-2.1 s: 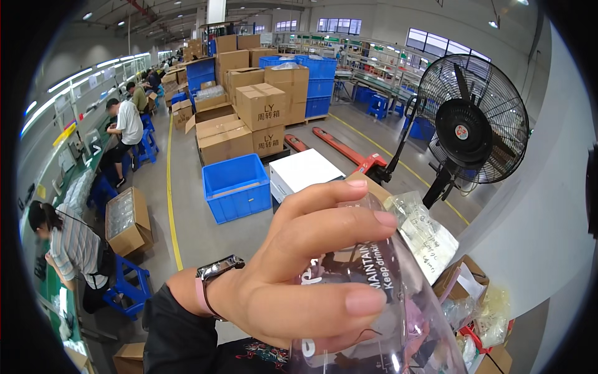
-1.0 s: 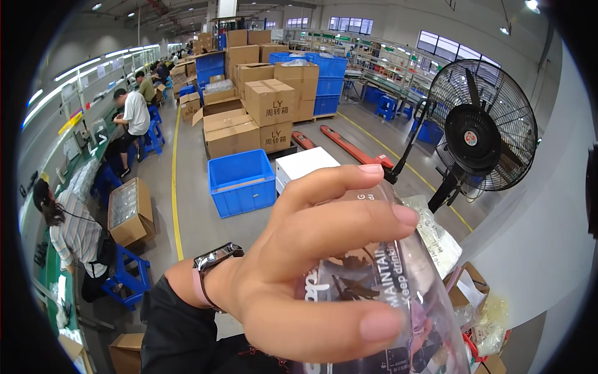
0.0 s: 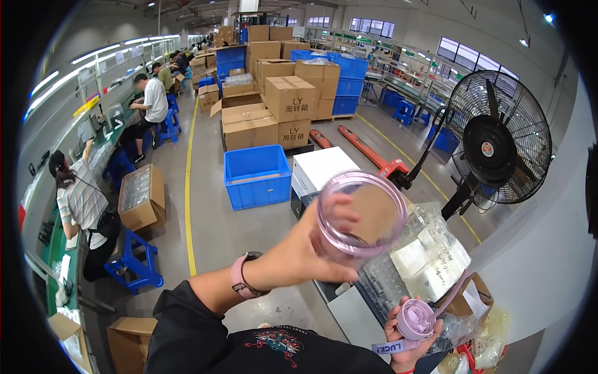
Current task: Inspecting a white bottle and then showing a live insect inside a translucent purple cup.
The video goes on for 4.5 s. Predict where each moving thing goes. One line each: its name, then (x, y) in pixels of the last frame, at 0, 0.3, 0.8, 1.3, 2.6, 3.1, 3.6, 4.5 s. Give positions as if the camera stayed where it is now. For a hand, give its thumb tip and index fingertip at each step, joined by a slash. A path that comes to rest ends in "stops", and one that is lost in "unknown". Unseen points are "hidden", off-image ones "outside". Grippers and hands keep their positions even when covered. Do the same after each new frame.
translucent purple cup: (360, 220) (357, 221) (365, 253) (385, 301) (413, 279) (380, 310) (365, 315) (364, 320)
lilac lid with straw and strap: (416, 320) (414, 319) (415, 321) (409, 324) hidden (408, 326) (402, 327) (403, 329)
left hand: (354, 278)/(347, 193) (350, 286)/(346, 190) (348, 297)/(363, 196) (366, 318)/(401, 219) (419, 318)/(439, 362) (364, 325)/(417, 260) (348, 331)/(389, 268) (346, 339)/(391, 283)
right hand: (442, 318)/(419, 296) (441, 317)/(419, 296) (445, 322)/(422, 298) (438, 322)/(417, 300) (440, 323)/(417, 301) (435, 324)/(412, 303) (433, 325)/(408, 304) (435, 329)/(410, 307)

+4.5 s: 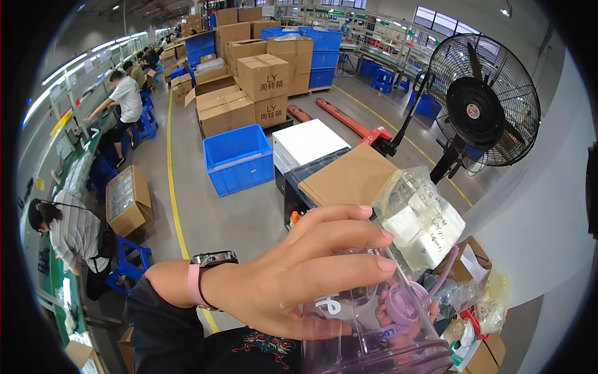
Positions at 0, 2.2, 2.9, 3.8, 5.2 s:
translucent purple cup: (366, 309) hidden (357, 283) (430, 286) (418, 271)
lilac lid with straw and strap: (406, 303) hidden (410, 305) (414, 313) (411, 301)

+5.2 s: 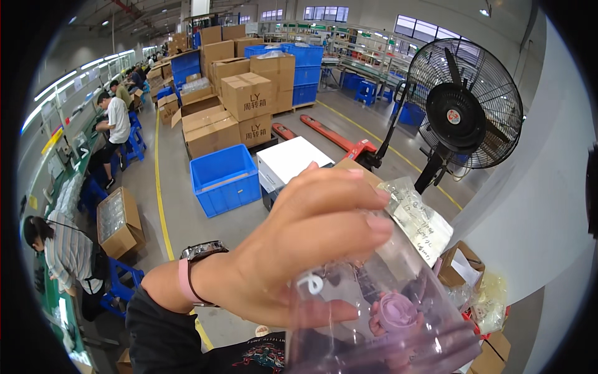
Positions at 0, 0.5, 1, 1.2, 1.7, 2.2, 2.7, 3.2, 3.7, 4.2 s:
translucent purple cup: (369, 295) (354, 296) (349, 282) (359, 278) (353, 267) (369, 294) (378, 284) (397, 294) (404, 299) (416, 319)
left hand: (351, 310)/(391, 229) (336, 301)/(375, 239) (336, 299)/(356, 210) (340, 293)/(358, 205) (346, 293)/(364, 208) (352, 305)/(378, 234) (363, 295)/(390, 214) (386, 302)/(450, 212) (375, 295)/(430, 233) (387, 340)/(478, 293)

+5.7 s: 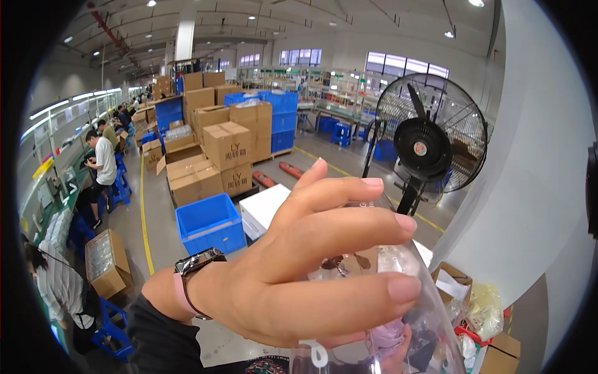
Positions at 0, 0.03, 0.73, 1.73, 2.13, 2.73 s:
translucent purple cup: (372, 295) (375, 291) (375, 320) (308, 289) (305, 289) (301, 287)
lilac lid with straw and strap: (387, 333) (390, 332) hidden (351, 304) (350, 300) (351, 305)
left hand: (370, 333)/(412, 295) (372, 330)/(419, 297) (374, 343)/outside (311, 299)/(288, 267) (312, 298)/(282, 268) (310, 301)/(272, 268)
right hand: (408, 322)/(386, 311) (405, 322)/(383, 311) (403, 325)/(380, 315) (329, 332)/(344, 292) (325, 330)/(344, 283) (326, 331)/(355, 288)

